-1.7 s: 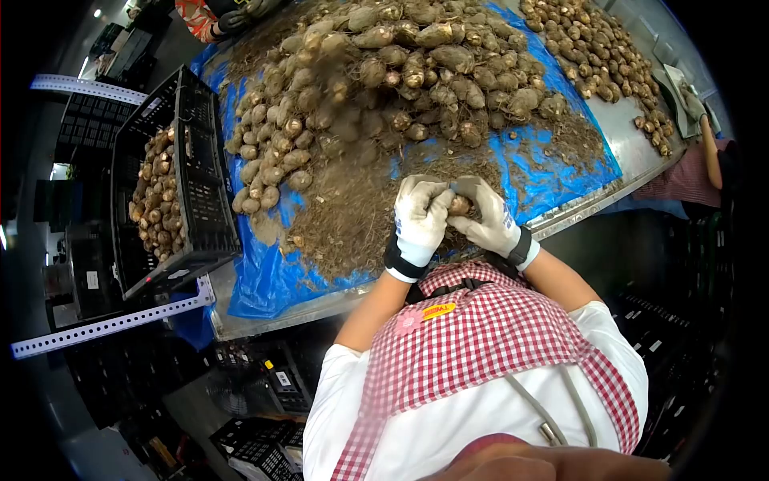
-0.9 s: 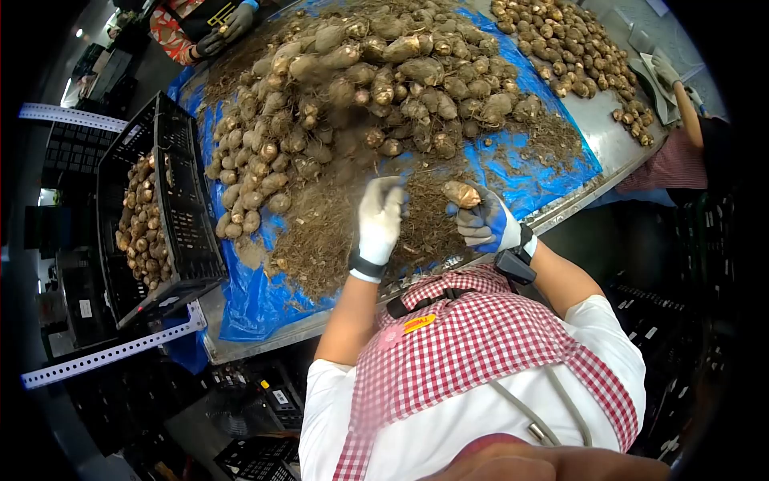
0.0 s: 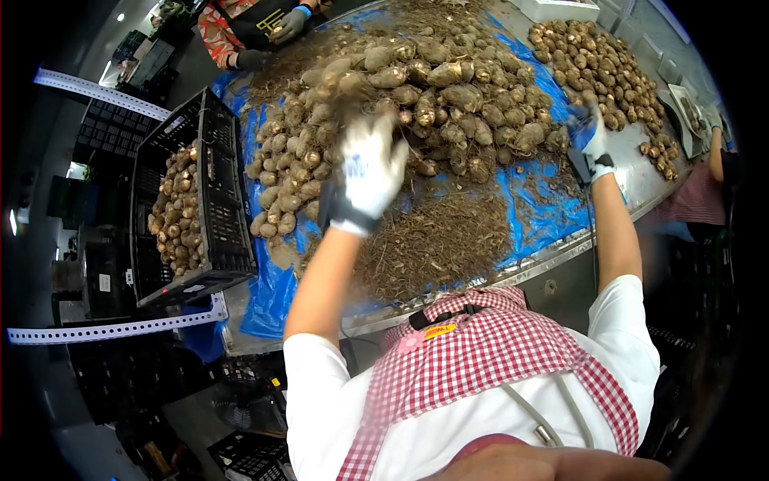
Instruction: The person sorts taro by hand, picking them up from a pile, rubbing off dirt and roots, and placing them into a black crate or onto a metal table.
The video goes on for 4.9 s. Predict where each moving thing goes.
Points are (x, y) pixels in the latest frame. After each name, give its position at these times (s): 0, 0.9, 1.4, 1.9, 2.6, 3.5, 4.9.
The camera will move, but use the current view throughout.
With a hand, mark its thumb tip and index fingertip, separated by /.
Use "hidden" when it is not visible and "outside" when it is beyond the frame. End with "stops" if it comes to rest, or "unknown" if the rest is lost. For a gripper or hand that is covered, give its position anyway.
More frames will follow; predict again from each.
tapered taro with a pale end: hidden (406, 214) (415, 231) (403, 232) (405, 240) (406, 243) (413, 241)
left hand: (403, 143)/(394, 119) (400, 210)/(409, 209) (404, 212)/(422, 221) (382, 215)/(404, 220) (379, 232)/(392, 224) (390, 222)/(417, 241) (392, 236)/(406, 229)
right hand: (585, 99)/(571, 100) (414, 238)/(421, 232) (416, 218)/(422, 219) (416, 217)/(415, 220) (409, 254)/(412, 255) (423, 247)/(434, 245) (422, 242)/(431, 252)

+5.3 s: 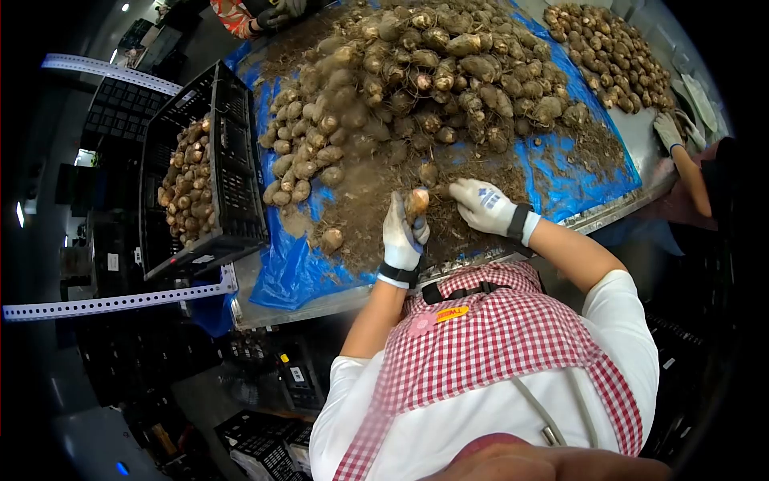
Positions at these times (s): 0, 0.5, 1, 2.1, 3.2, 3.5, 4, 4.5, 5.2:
tapered taro with a pale end: (417, 202) (431, 213) (439, 217) (434, 185) (445, 205) (453, 200) (453, 206) (453, 197) (480, 193)
left hand: (393, 194)/(421, 196) (408, 195)/(430, 212) (418, 188)/(418, 184) (419, 186)/(417, 171) (426, 185)/(424, 184) (428, 190)/(427, 185) (439, 198)/(439, 208) (447, 196)/(448, 187) (439, 210)/(442, 202)
right hand: (452, 209)/(451, 198) (444, 221)/(435, 197) (431, 197)/(416, 218) (441, 194)/(439, 182) (444, 220)/(443, 189) (452, 216)/(453, 186) (453, 223)/(457, 190) (472, 186)/(455, 209) (502, 171)/(494, 199)

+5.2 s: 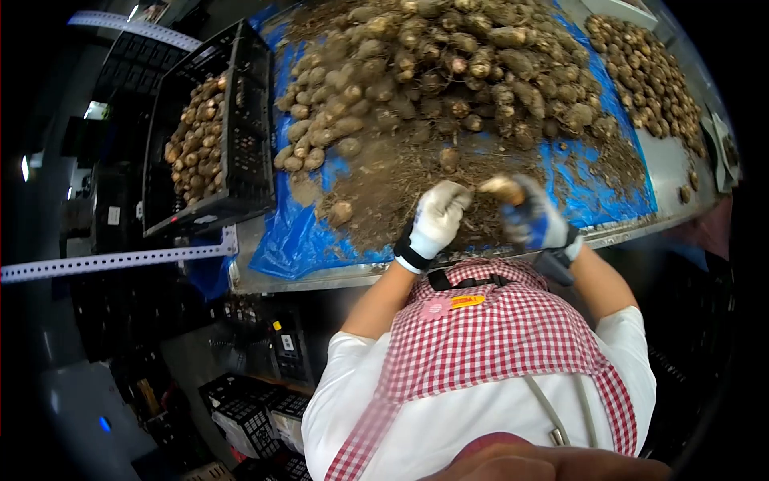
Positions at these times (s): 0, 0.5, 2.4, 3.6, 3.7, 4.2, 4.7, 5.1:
plump taro with a pale end: (340, 213) (348, 199) (447, 179) (442, 189) stops
left hand: (458, 199)/(463, 191) (371, 211)/(348, 189) (438, 163)/(448, 166) (425, 176)/(437, 170) (418, 168)/(441, 170) (411, 171)/(432, 172) (406, 166)/(435, 171) (408, 164)/(443, 170)
right hand: (527, 171)/(516, 198) (607, 103)/(586, 100) (447, 162)/(450, 164) (444, 198)/(445, 205) (444, 204)/(449, 208) (441, 194)/(449, 188) (444, 199)/(452, 207) (440, 206)/(448, 202)

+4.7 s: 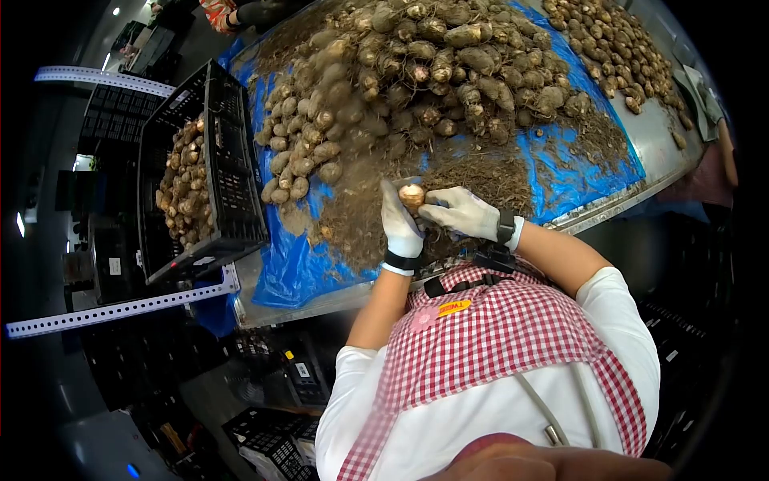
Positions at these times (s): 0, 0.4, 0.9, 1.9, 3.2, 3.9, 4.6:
plump taro with a pale end: (412, 197) (417, 200) (415, 202) (419, 204) (436, 187) (450, 189) (455, 199)
left hand: (383, 183)/(413, 183) (386, 180)/(422, 180) (389, 184)/(427, 179) (394, 180)/(434, 173) (413, 182)/(415, 166) (421, 187)/(421, 183) (430, 201)/(424, 202)
right hand: (426, 208)/(435, 214) (423, 216)/(431, 210) (426, 215)/(436, 202) (430, 196)/(433, 197) (431, 192)/(436, 184) (452, 201)/(442, 174) (458, 217)/(446, 185)

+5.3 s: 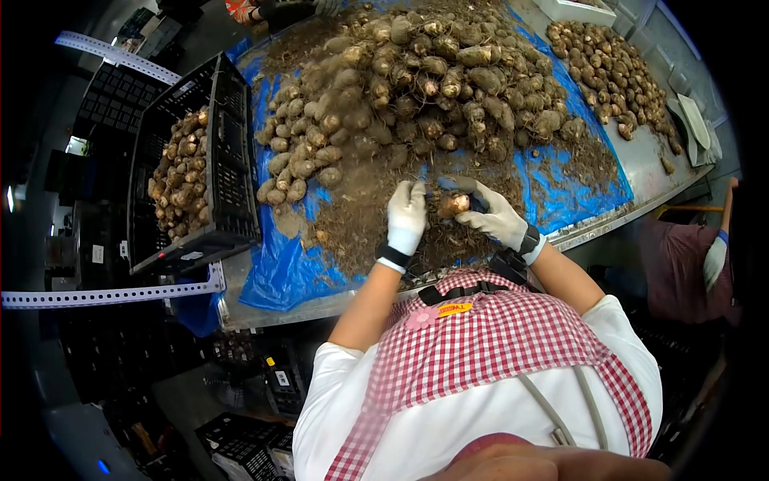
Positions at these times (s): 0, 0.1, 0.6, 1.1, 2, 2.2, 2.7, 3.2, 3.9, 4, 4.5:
plump taro with a pale end: (454, 204) (455, 201) (447, 205) (452, 212) (451, 213) (452, 210) (456, 206) (453, 216) (454, 211) (460, 205) (470, 201)
left hand: (424, 185)/(426, 192) (428, 187)/(432, 189) (428, 193)/(424, 192) (449, 201)/(445, 188) (432, 200)/(432, 202) (417, 195)/(418, 196) (416, 197)/(415, 201) (423, 194)/(421, 200) (427, 187)/(430, 198) stops
right hand: (461, 216)/(452, 186) (459, 216)/(452, 185) (443, 220)/(446, 205) (447, 226)/(444, 202) (449, 209)/(442, 205) (453, 218)/(444, 199) (448, 228)/(446, 190) (449, 234)/(447, 195) (453, 228)/(448, 198) (455, 222)/(453, 191) (464, 216)/(463, 188)

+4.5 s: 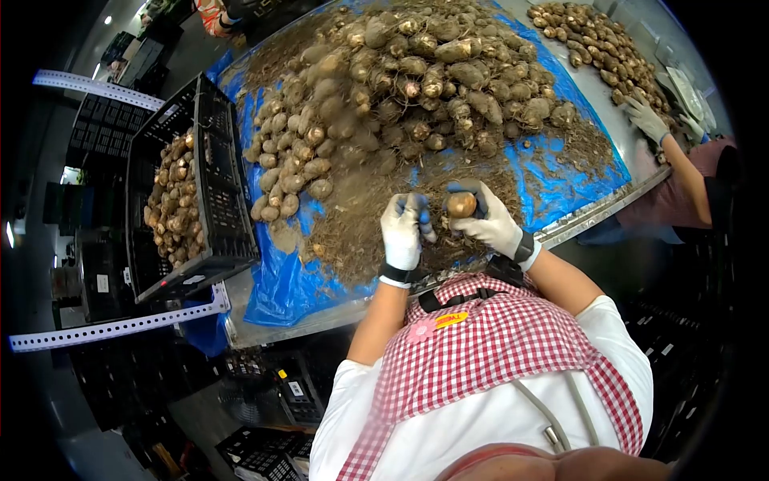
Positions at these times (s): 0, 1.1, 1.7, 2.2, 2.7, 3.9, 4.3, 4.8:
plump taro with a pale end: (461, 204) (409, 101) hidden hidden hidden hidden hidden hidden
oval taro with a white tip: hidden hidden hidden (411, 201) (412, 184) (419, 215) (429, 203) (414, 236)
left hand: (414, 196)/(422, 202) (385, 168)/(406, 162) (404, 180)/(400, 178) (395, 184)/(421, 189) (393, 170)/(417, 180) (403, 175)/(404, 182) (397, 186)/(397, 178) (403, 209)/(403, 214)
right hand: (456, 221)/(453, 191) (418, 114)/(415, 88) (420, 180)/(419, 178) (412, 198)/(420, 196) (424, 169)/(423, 155) (418, 235)/(413, 201) (431, 222)/(429, 188) (405, 258)/(418, 224)

